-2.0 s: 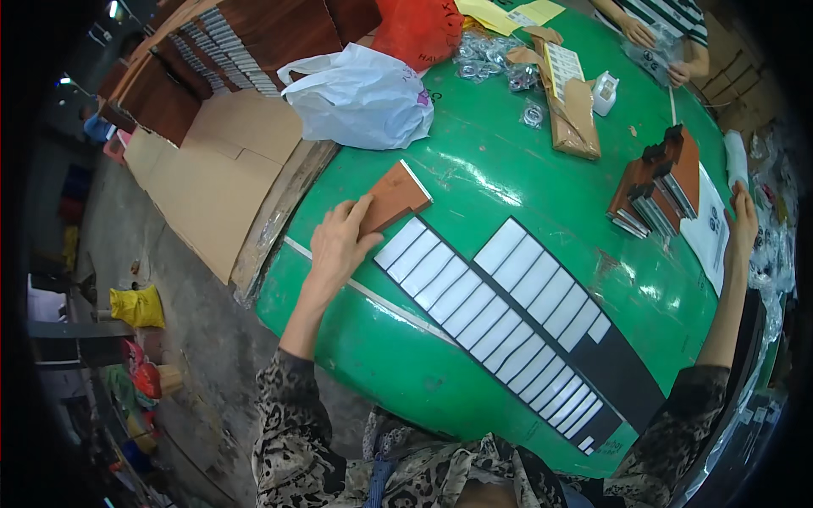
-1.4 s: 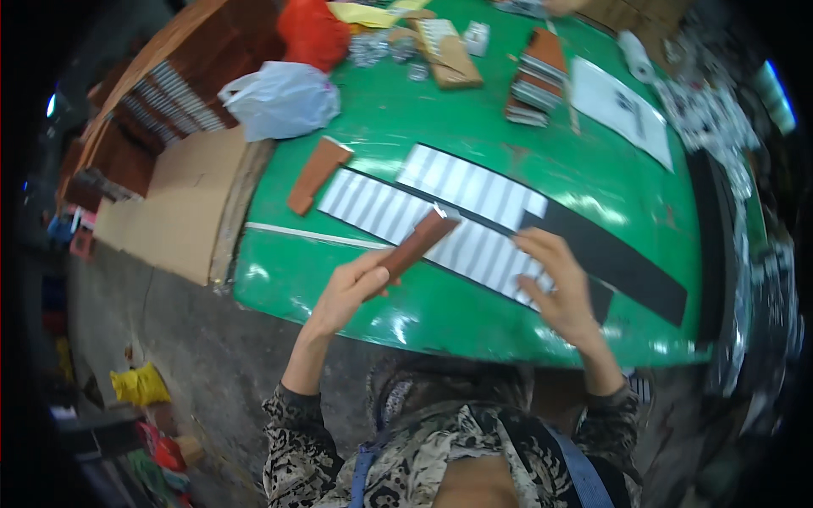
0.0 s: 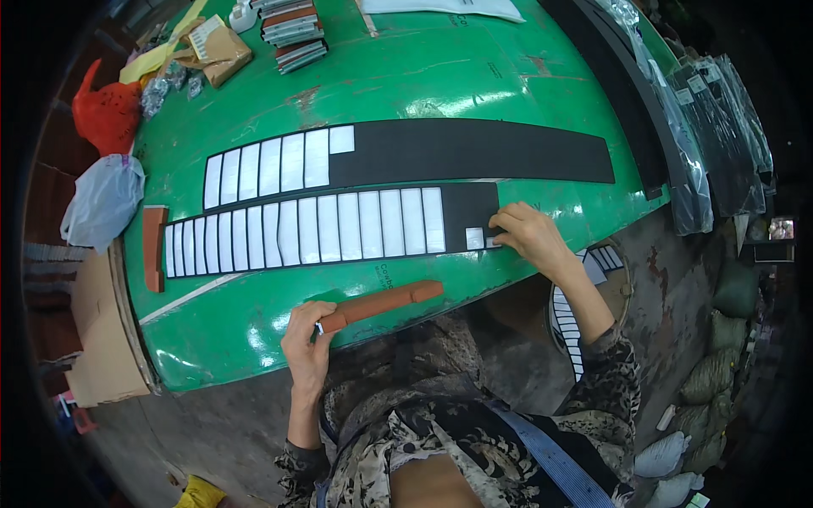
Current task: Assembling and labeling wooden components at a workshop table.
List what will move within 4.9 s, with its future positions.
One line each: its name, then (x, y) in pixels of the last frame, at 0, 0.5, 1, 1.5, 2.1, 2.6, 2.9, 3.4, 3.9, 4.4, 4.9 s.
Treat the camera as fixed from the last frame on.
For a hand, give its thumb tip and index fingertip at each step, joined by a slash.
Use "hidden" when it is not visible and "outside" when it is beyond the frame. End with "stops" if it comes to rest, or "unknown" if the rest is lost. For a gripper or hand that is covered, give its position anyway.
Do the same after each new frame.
brown wooden piece with metal end: (380, 304) (380, 305) (381, 302) (365, 306) (362, 303) (364, 302) (367, 302) (382, 300) (378, 302) (377, 302) (364, 308)
small black foam pad: (493, 232) (493, 225) (447, 287) (350, 323) (346, 323) (343, 323) (349, 318) (343, 317) stops
left hand: (336, 325)/(328, 308) (335, 327)/(330, 311) (341, 326)/(330, 304) (356, 327)/(337, 304) (359, 328)/(341, 305) (360, 329)/(342, 306) (355, 327)/(339, 306) (343, 324)/(336, 309) stops
right hand: (499, 240)/(497, 224) (501, 231)/(496, 221) (456, 290)/(442, 271) (370, 326)/(354, 308) unknown

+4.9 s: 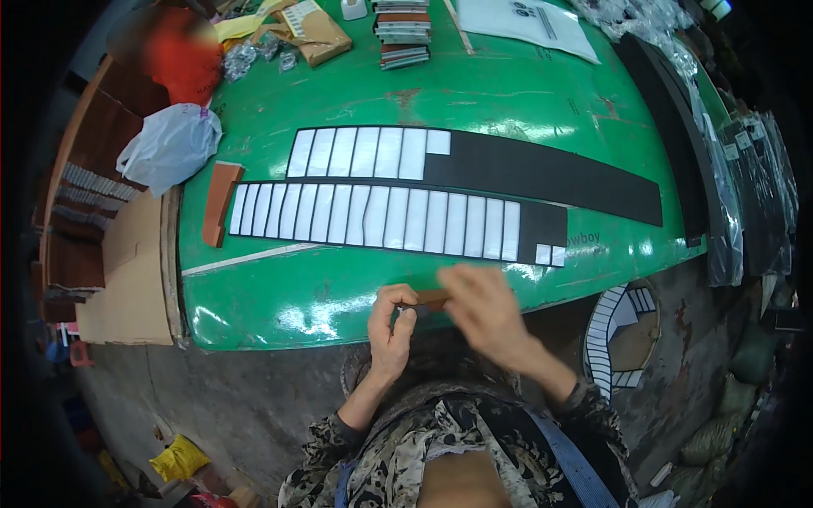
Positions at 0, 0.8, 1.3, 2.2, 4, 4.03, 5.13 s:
brown wooden piece with metal end: (438, 298) (466, 303) (464, 301) (458, 293) (452, 296) stops
small black foam pad: (437, 161) (445, 165) (446, 164) (555, 191) (501, 295) stops
left hand: (415, 311)/(410, 302) (435, 313)/(429, 302) (433, 308)/(427, 298) (423, 298)/(408, 281) (477, 320)/(487, 300) (477, 320)/(487, 300) (468, 320)/(492, 296)
right hand: (454, 297)/(445, 265) (447, 192)/(448, 160) (444, 191)/(447, 155) (531, 192)/(541, 186) (511, 301)/(510, 282) (510, 301)/(509, 282) (511, 308)/(500, 287)

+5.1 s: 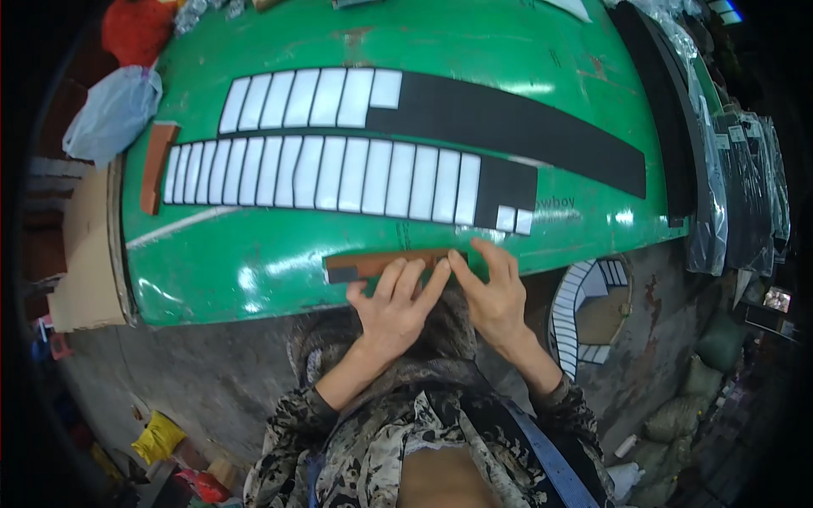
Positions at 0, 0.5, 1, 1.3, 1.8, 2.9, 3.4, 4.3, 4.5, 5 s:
brown wooden piece with metal end: (391, 263) (392, 259) (397, 251) (406, 252) outside outside outside outside outside hidden
brown wooden piece with metal end: (156, 165) (156, 165) (156, 165) (156, 165) (155, 164) (230, 205) (358, 259) (401, 260) stops
small black foam pad: (342, 273) (346, 270) (355, 257) (345, 262) outside hidden hidden hidden hidden hidden
small black foam pad: (453, 259) (450, 262) (458, 254) (458, 245) outside hidden hidden hidden hidden hidden
small black foam pad: (508, 199) (508, 199) (508, 199) (508, 199) (508, 199) (508, 199) (508, 199) (506, 201) (504, 202) (517, 184)
left hand: (415, 291)/(442, 264) (414, 286)/(442, 264) (418, 283)/(442, 257) (353, 332)/(367, 328) (170, 229)/(151, 210) (208, 263)/(214, 243) (340, 318)/(325, 286) (349, 275)/(339, 252) (348, 278)/(340, 254) (355, 275)/(346, 249)
right hand: (465, 279)/(451, 255) (468, 279)/(455, 251) (463, 269)/(475, 232) (466, 266)/(470, 239) outside (326, 195)/(313, 132) (381, 292)/(368, 244) (505, 211)/(509, 201) (513, 214)/(512, 208) (525, 189)/(524, 192)

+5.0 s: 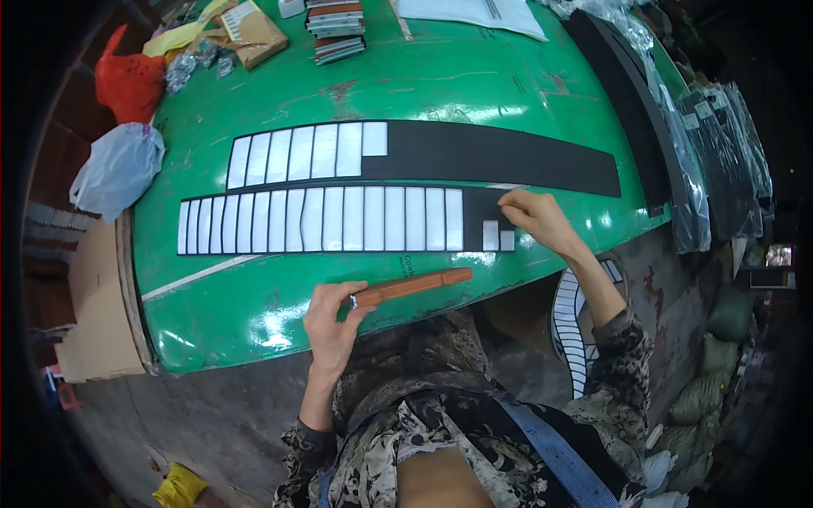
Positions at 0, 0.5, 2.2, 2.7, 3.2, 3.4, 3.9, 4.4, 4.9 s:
brown wooden piece with metal end: (410, 286) (398, 289) (387, 285) (387, 285) (389, 286) (392, 288) (412, 283) stops
small black foam pad: (500, 207) (419, 293) (376, 299) (376, 300) (377, 301) (381, 299) (382, 294) (378, 293) (370, 297)
left hand: (369, 306)/(359, 283) (373, 309)/(362, 287) (381, 308)/(369, 288) (381, 309)/(370, 288) (380, 309)/(369, 288) (379, 305)/(368, 288) (372, 302)/(369, 287) (372, 301)/(365, 284) (369, 304)/(379, 299)
right hand: (508, 210)/(508, 213) (424, 301)/(413, 285) (398, 307)/(382, 288) unknown

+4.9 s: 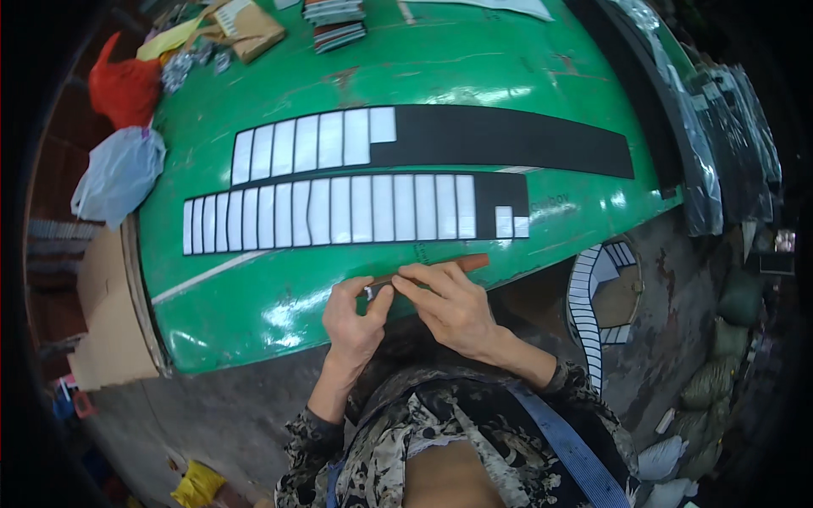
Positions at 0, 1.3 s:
small black foam pad: (384, 151) (403, 131)
right hand: (423, 299)/(405, 274) (392, 158)/(407, 132)

